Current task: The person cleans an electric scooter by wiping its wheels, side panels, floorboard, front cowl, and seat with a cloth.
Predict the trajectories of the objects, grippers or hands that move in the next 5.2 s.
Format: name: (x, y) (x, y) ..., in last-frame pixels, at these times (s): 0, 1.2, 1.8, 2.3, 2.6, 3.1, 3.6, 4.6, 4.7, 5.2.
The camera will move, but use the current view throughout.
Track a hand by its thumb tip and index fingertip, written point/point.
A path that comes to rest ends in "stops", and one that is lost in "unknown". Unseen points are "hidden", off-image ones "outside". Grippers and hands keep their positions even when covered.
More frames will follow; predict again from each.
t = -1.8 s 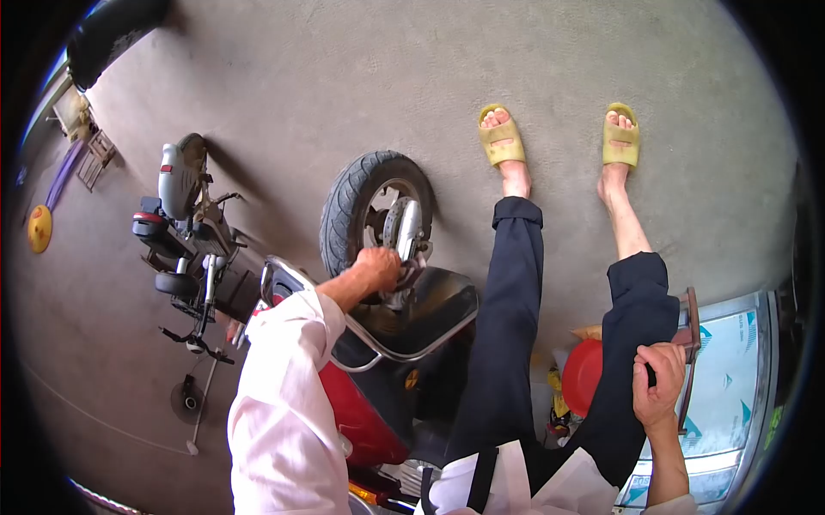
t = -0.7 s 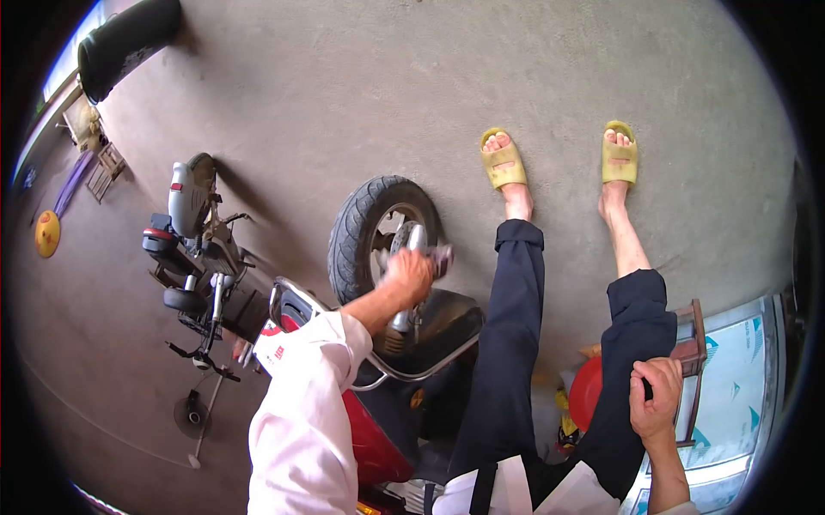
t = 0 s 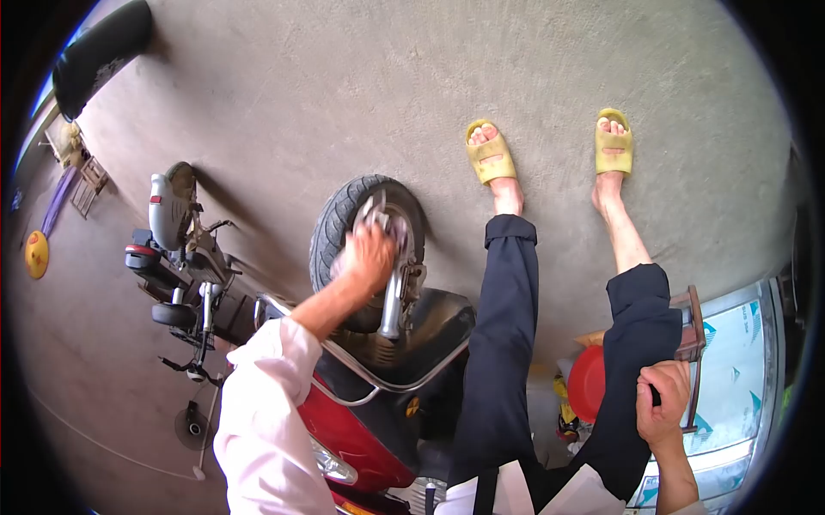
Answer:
striped purple and white cloth: (375, 229) (426, 259) (472, 247) (463, 308) (404, 322) (442, 322) (382, 274) (277, 181) (274, 201) (260, 244)
left hand: (385, 256)/(379, 247) (441, 266)/(438, 261) (462, 260)/(461, 254) (465, 313)/(461, 306) (433, 335)/(430, 335) (468, 325)/(463, 324) (394, 284)/(391, 280) (288, 214)/(278, 197) (282, 228)/(274, 214) (261, 252)/(266, 237)
right hand: (644, 383)/(646, 373) (601, 147)/(610, 132) (678, 373)/(677, 361) (668, 376)/(666, 368) (663, 381)/(661, 372) (667, 379)/(664, 371) (666, 379)/(665, 369) (569, 428)/(552, 407) (510, 426)/(481, 406) (380, 335)/(314, 283)

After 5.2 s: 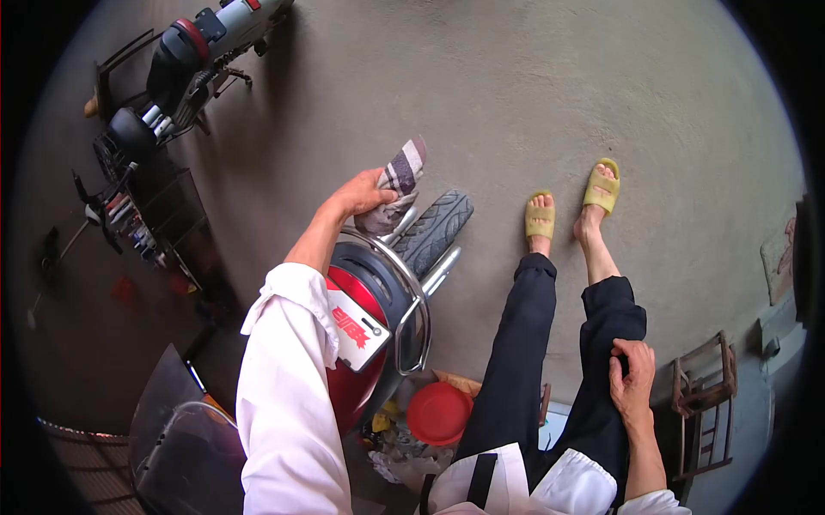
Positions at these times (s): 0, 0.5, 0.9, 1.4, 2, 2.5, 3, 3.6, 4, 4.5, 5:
striped purple and white cloth: (394, 188) (474, 264) (337, 205) (396, 267) (403, 290) (361, 242) (377, 152) (383, 261) (412, 187) (365, 258) (394, 213)
left hand: (396, 199)/(400, 185) (444, 286)/(453, 265) (333, 234)/(331, 220) (377, 309)/(378, 271) (390, 336)/(400, 302) (356, 292)/(356, 258) (372, 167)/(378, 149) (379, 267)/(381, 264) (410, 195)/(413, 193) (343, 265)/(352, 265) (391, 216)/(397, 214)
right hand: (616, 362)/(618, 345) (579, 341)/(577, 309) (583, 326)/(580, 291) (633, 310)/(631, 276) (614, 316)/(611, 285) (606, 313)/(604, 284) (623, 247)/(626, 220) (590, 225)/(596, 203) (599, 218)/(605, 202) (601, 212)/(603, 190) (597, 200)/(608, 184)

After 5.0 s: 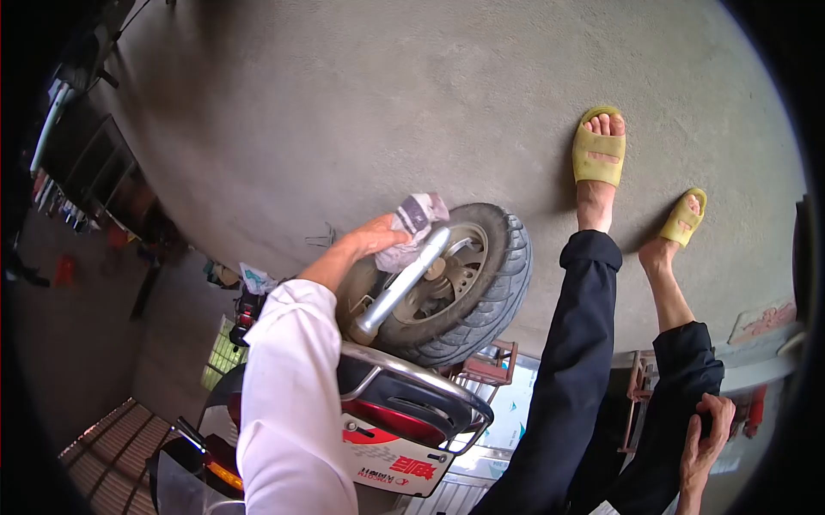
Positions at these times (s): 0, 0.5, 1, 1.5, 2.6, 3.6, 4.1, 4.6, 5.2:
striped purple and white cloth: (411, 228) (376, 205) (334, 233) (348, 259) (336, 283) (336, 294) (404, 404) (306, 448) (326, 285)
left hand: (411, 239)/(413, 227) (380, 230)/(383, 214) (336, 252)/(333, 228) (341, 273)/(346, 257) (331, 300)/(331, 286) (324, 331)/(318, 304) outside/(407, 389) (417, 501)/(315, 451) (274, 434)/(261, 419)
right hand: (695, 419)/(708, 399) (700, 410)/(710, 391) (708, 403)/(720, 379) (689, 312)/(697, 282) (713, 406)/(722, 387) (686, 444)/(703, 411) (448, 501)/(482, 310) (279, 509)/(295, 388) (279, 310)/(297, 281)

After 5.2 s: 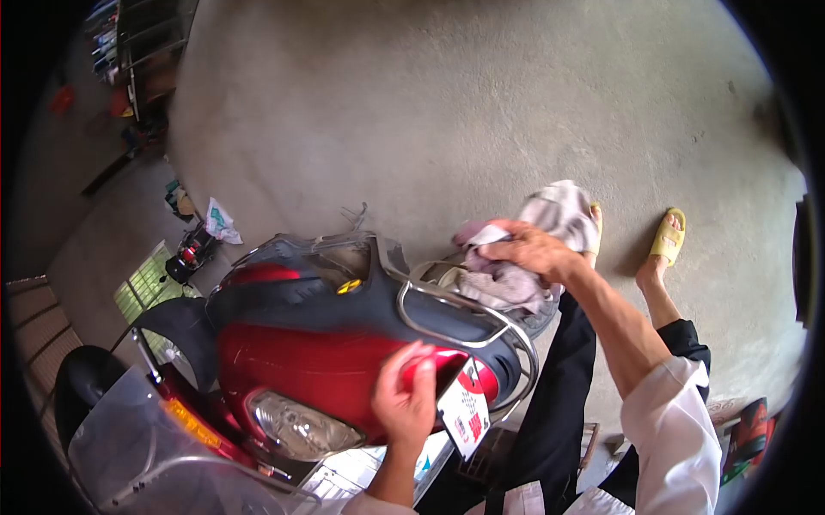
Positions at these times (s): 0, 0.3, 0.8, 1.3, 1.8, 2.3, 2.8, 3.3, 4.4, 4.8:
striped purple and white cloth: (531, 251) (447, 260) (540, 281) (480, 256) (471, 288) (426, 182) (468, 309) (464, 229) (306, 247) (249, 295)
left hand: (424, 363)/(415, 344) (403, 348)/(396, 336) (398, 342)/(398, 335) (392, 342)/(395, 336) (389, 341)/(386, 330) (351, 344)/(347, 330) (371, 339)/(364, 324) (383, 344)/(380, 333) (278, 254)/(263, 240) (286, 303)/(270, 297)
right hand: (481, 252)/(473, 239) (409, 281)/(400, 280) (497, 325)/(484, 324) (457, 303)/(454, 291) (427, 288)/(432, 270) (361, 277)/(351, 255) (426, 351)/(430, 312) (422, 301)/(420, 275) (513, 318)/(510, 266) (670, 399)/(674, 376)

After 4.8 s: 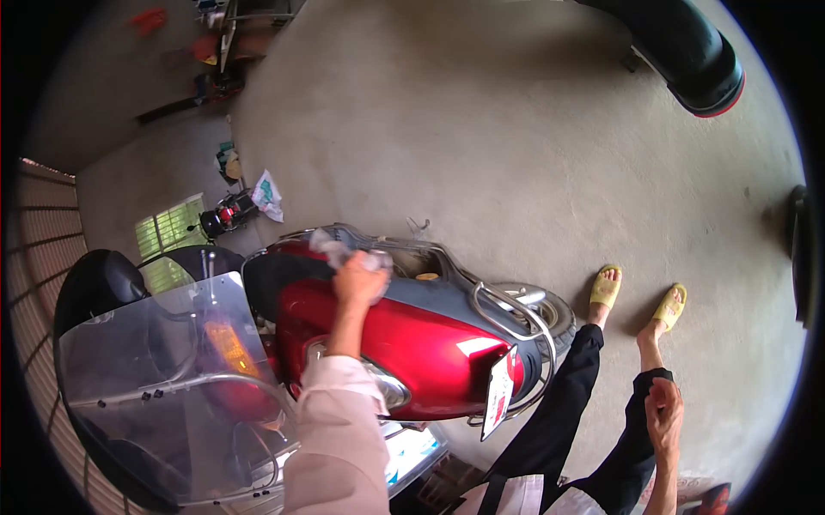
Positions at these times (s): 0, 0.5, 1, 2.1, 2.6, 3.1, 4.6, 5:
striped purple and white cloth: (351, 255) (420, 257) (478, 272) (587, 338) (526, 280) (382, 272) (442, 247) (405, 259)
left hand: (383, 271)/(368, 262) (413, 277)/(403, 255) (476, 297)/(465, 274) (574, 330)/(578, 302) (509, 274)/(536, 233) (378, 275)/(383, 259) (444, 245)/(444, 246) (392, 272)/(398, 273)
right hand: (653, 398)/(657, 381) (648, 435)/(652, 421) (651, 440)/(657, 425) (647, 310)/(626, 291) (548, 241)/(541, 238) (609, 229)/(607, 207) (437, 60)/(440, 60) (423, 35)/(429, 37)

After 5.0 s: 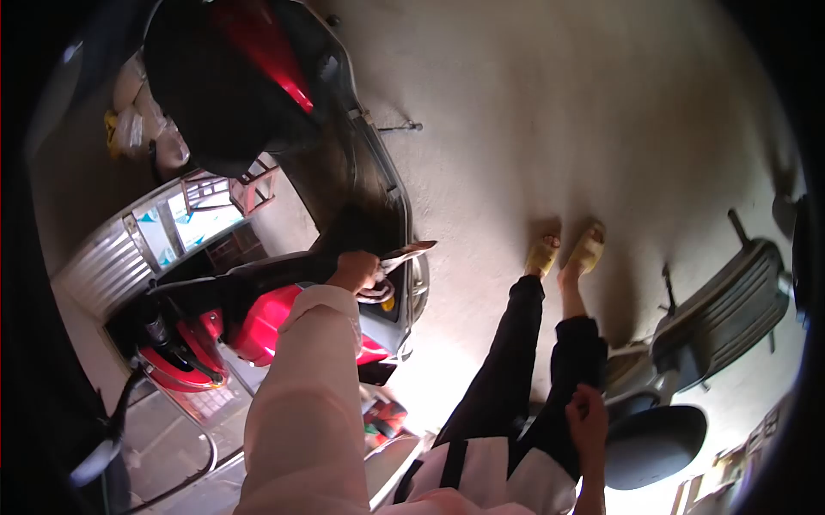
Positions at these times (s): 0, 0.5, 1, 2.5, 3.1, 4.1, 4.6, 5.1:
striped purple and white cloth: (387, 273) (390, 272) (385, 209) outside (314, 52) (299, 12) outside outside
left hand: (369, 280)/(371, 274) (387, 281)/(386, 284) (388, 205)/(386, 216) (345, 24)/(347, 31) (337, 47)/(339, 52) (332, 17)/(336, 21) (322, 24)/(325, 34) (304, 14)/(284, 29)
right hand: (569, 410)/(581, 390) (631, 354)/(643, 325) (632, 127)/(613, 61) outside (322, 33)/(313, 49) (313, 5)/(297, 18) outside outside

